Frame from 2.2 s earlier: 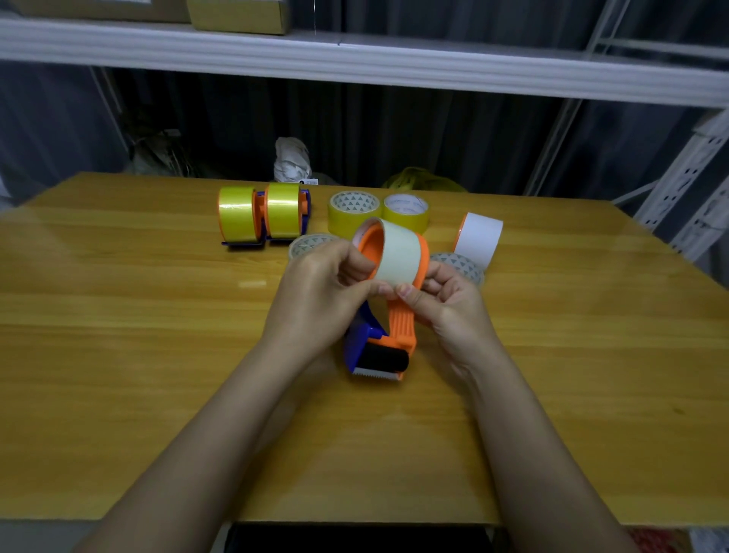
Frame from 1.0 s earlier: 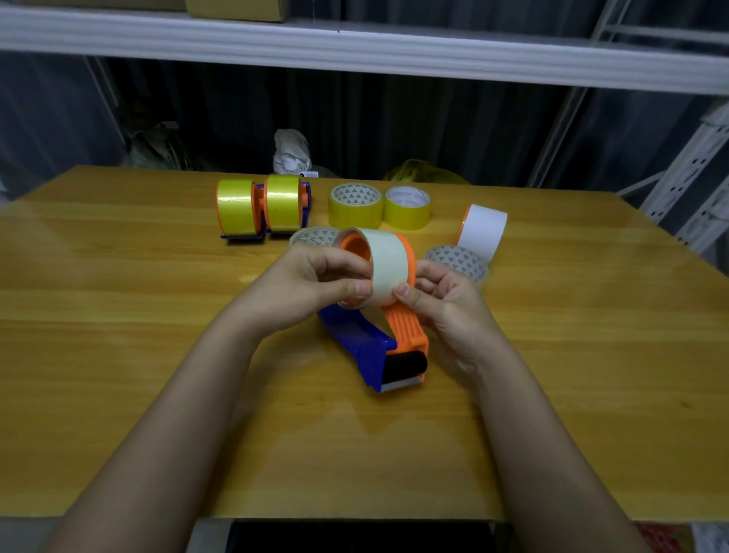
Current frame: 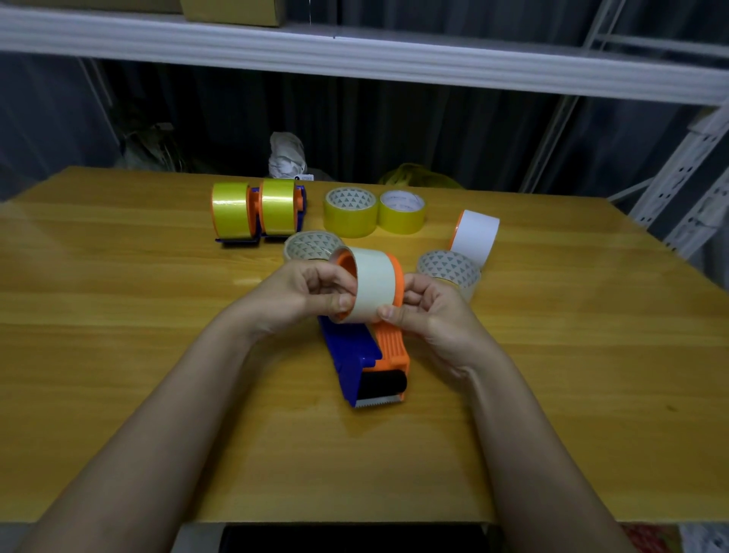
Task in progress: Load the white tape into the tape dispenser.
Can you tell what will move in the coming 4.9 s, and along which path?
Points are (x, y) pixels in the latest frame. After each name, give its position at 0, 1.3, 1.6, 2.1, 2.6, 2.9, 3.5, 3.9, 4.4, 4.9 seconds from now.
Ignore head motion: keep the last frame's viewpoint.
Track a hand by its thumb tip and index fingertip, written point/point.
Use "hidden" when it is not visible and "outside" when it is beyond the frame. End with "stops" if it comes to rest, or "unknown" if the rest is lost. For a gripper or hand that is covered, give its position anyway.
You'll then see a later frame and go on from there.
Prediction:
orange and blue tape dispenser: (368, 335) (376, 316) (380, 315) (379, 316) (380, 323) (380, 323) (374, 321) (364, 306) (361, 299) (356, 303)
white tape roll: (366, 285) (388, 261) (392, 263) (384, 267) (379, 271) (379, 271) (368, 271) (356, 260) (360, 269) (351, 280)
left hand: (349, 303)/(357, 295) (386, 287)/(366, 270) (378, 281)/(369, 270) (360, 278)/(375, 268) (370, 285)/(385, 284) (369, 287)/(386, 280) (340, 247)/(356, 235) (326, 240)/(331, 231) (332, 264)/(323, 255) (328, 276)/(317, 253)
right hand: (376, 312)/(379, 292) (379, 295)/(394, 275) (380, 291)/(397, 268) (383, 290)/(395, 271) (391, 292)/(390, 273) (391, 293)/(389, 273) (384, 285)/(382, 266) (382, 263)/(389, 244) (388, 276)/(396, 249) (366, 291)/(374, 261)

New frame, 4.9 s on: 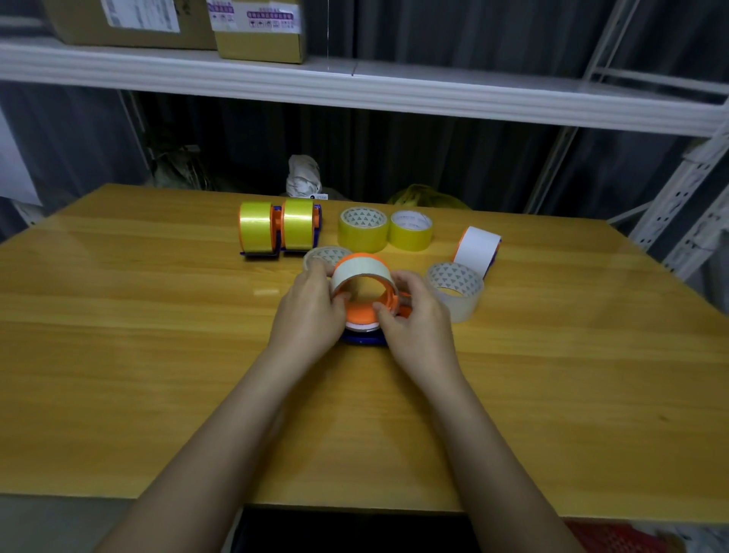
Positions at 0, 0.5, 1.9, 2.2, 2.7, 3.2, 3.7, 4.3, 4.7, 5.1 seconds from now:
orange and blue tape dispenser: (369, 312) (373, 303) (384, 232) (381, 233) (370, 231) (368, 233) (364, 236) (359, 239) (355, 220) (345, 221)
white tape roll: (364, 292) (356, 280) (366, 276) (370, 280) (370, 278) (366, 282) (362, 286) (362, 286) (356, 266) (354, 267)
left hand: (345, 288)/(335, 267) (342, 275)/(323, 270) (350, 250)/(369, 259) (351, 262)/(374, 252) (346, 261)/(367, 251) (350, 262)/(368, 250) (347, 259)/(369, 251) (350, 258)/(367, 250) (348, 240)/(355, 235) (333, 232)/(357, 237)
right hand: (378, 302)/(386, 275) (384, 282)/(389, 250) (391, 255)/(376, 252) (391, 261)/(368, 256) (384, 258)/(369, 265) (383, 273)/(370, 269) (375, 280)/(361, 271) (369, 277)/(355, 269) (340, 283)/(371, 230) (335, 304)/(359, 228)

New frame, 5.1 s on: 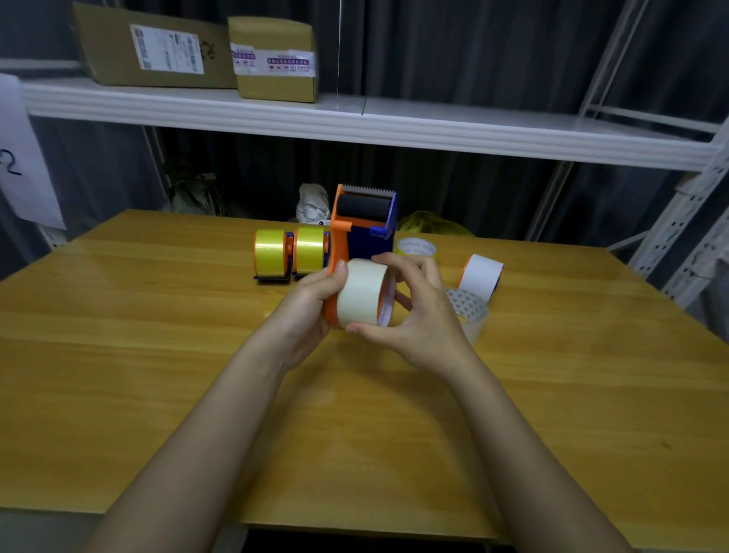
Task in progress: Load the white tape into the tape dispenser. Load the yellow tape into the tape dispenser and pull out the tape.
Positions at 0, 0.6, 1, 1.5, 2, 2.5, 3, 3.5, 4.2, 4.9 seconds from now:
orange and blue tape dispenser: (358, 251) (367, 247) (362, 244) (361, 233) (367, 229) (325, 215) (244, 225) (201, 301) (210, 315) (210, 315)
white tape roll: (366, 294) (370, 293) (374, 287) (381, 275) (401, 260) (401, 264) (344, 261) (288, 282) (361, 272) (397, 290)
left hand: (346, 261)/(368, 266) (353, 246)/(371, 257) (341, 236)/(361, 253) (343, 222)/(361, 244) (371, 215)/(381, 223) (298, 178)/(316, 210) (225, 177)/(251, 204) (181, 238)/(195, 268) (279, 259)/(278, 251) (305, 262)/(307, 261)
right hand: (348, 328)/(371, 257) (345, 329)/(367, 251) (351, 322)/(375, 251) (355, 308)/(385, 238) (377, 258)/(405, 218) (375, 267)/(404, 224) (324, 242)/(362, 218) (259, 279)/(295, 235) (340, 263)/(369, 234) (368, 259)/(377, 233)

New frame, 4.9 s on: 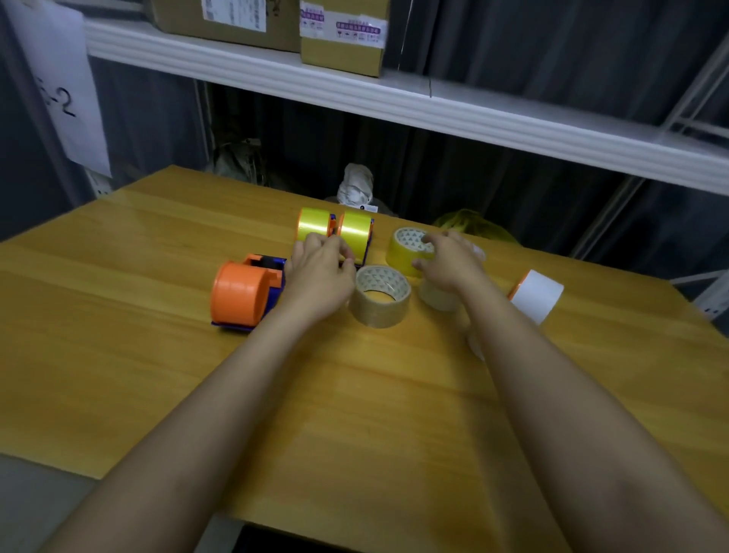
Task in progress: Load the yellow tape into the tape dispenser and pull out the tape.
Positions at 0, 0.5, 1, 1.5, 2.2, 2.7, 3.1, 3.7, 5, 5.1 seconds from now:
orange and blue tape dispenser: (251, 293) (257, 298) (252, 296) (357, 214) (426, 220) (426, 222) (433, 231) (442, 232) (438, 254) (438, 253)
yellow tape roll: (409, 251) (401, 250) (396, 195) (447, 210) (470, 259) (471, 264) (481, 276) (487, 276) (473, 283) (475, 286)
left hand: (350, 252)/(351, 251) (261, 240)/(253, 235) (241, 247)/(229, 267) (324, 160)/(348, 197) (404, 199)/(419, 223) (436, 209)/(429, 219) (459, 238)/(440, 220) (423, 211)/(438, 224) (425, 212)/(448, 230) (427, 219)/(449, 232)
right hand: (412, 257)/(426, 230) (417, 252)/(410, 250) (397, 204)/(402, 199) (461, 209)/(460, 199) (474, 266)/(467, 242) (466, 280)/(468, 247) (449, 291)/(500, 209) (419, 314)/(497, 221) (413, 312)/(489, 231) (415, 315)/(493, 224)

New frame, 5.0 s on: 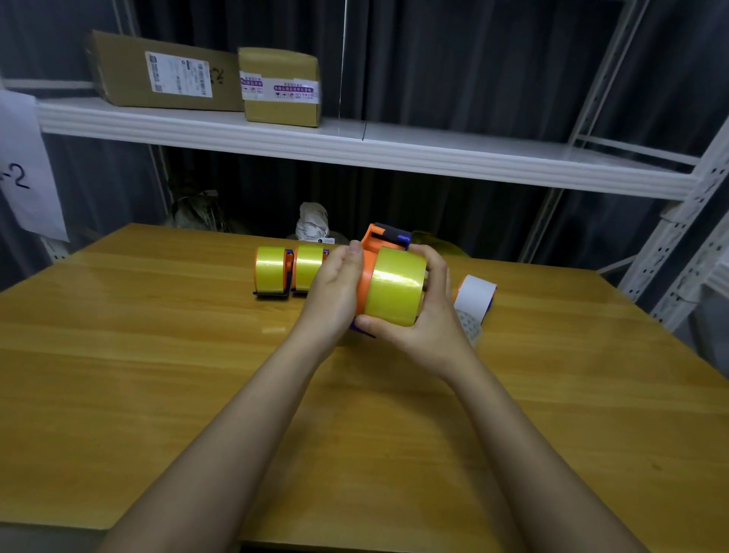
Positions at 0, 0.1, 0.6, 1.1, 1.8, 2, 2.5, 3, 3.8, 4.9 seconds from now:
orange and blue tape dispenser: (369, 268) (370, 267) (393, 250) (389, 250) (395, 260) (393, 263) (391, 266) (388, 266) (392, 267) (381, 279)
yellow tape roll: (395, 286) (396, 288) (411, 296) (406, 285) (404, 293) (403, 299) (400, 302) (400, 302) (396, 302) (387, 307)
left hand: (354, 235)/(374, 247) (357, 241)/(376, 249) (386, 256)/(392, 273) (373, 256)/(394, 261) (373, 266)/(394, 271) (375, 269)/(394, 271) (372, 273)/(394, 276) (383, 275)/(400, 282) (369, 276)/(393, 277) (338, 262)/(386, 273)
right hand: (357, 320)/(409, 244) (358, 322)/(411, 238) (408, 273)/(416, 256) (386, 288)/(421, 247) (374, 311)/(419, 261) (374, 321)/(419, 264) (371, 320)/(415, 267) (377, 305)/(409, 268) (366, 318)/(409, 267) (363, 329)/(399, 269)

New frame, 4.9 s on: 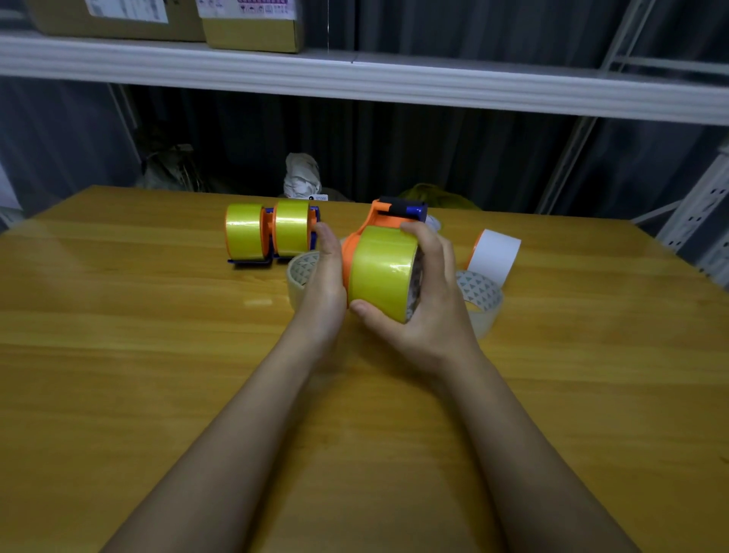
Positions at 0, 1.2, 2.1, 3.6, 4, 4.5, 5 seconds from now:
orange and blue tape dispenser: (376, 237) (376, 234) (390, 253) (391, 326) (390, 334) (384, 328) (382, 316)
yellow tape roll: (385, 274) (391, 266) (385, 282) (386, 290) (389, 297) (378, 291) (369, 283)
left hand: (317, 216)/(383, 230) (352, 230)/(379, 236) (385, 258)/(380, 236) (345, 223)/(361, 253) (354, 224)/(371, 267) (332, 217)/(343, 276) (303, 207)/(359, 249)
right hand: (354, 304)/(400, 222) (359, 291)/(416, 209) (370, 302)/(393, 241) (425, 222)/(388, 246) (447, 226)/(412, 266) (438, 226)/(396, 242) (383, 297)/(391, 237)

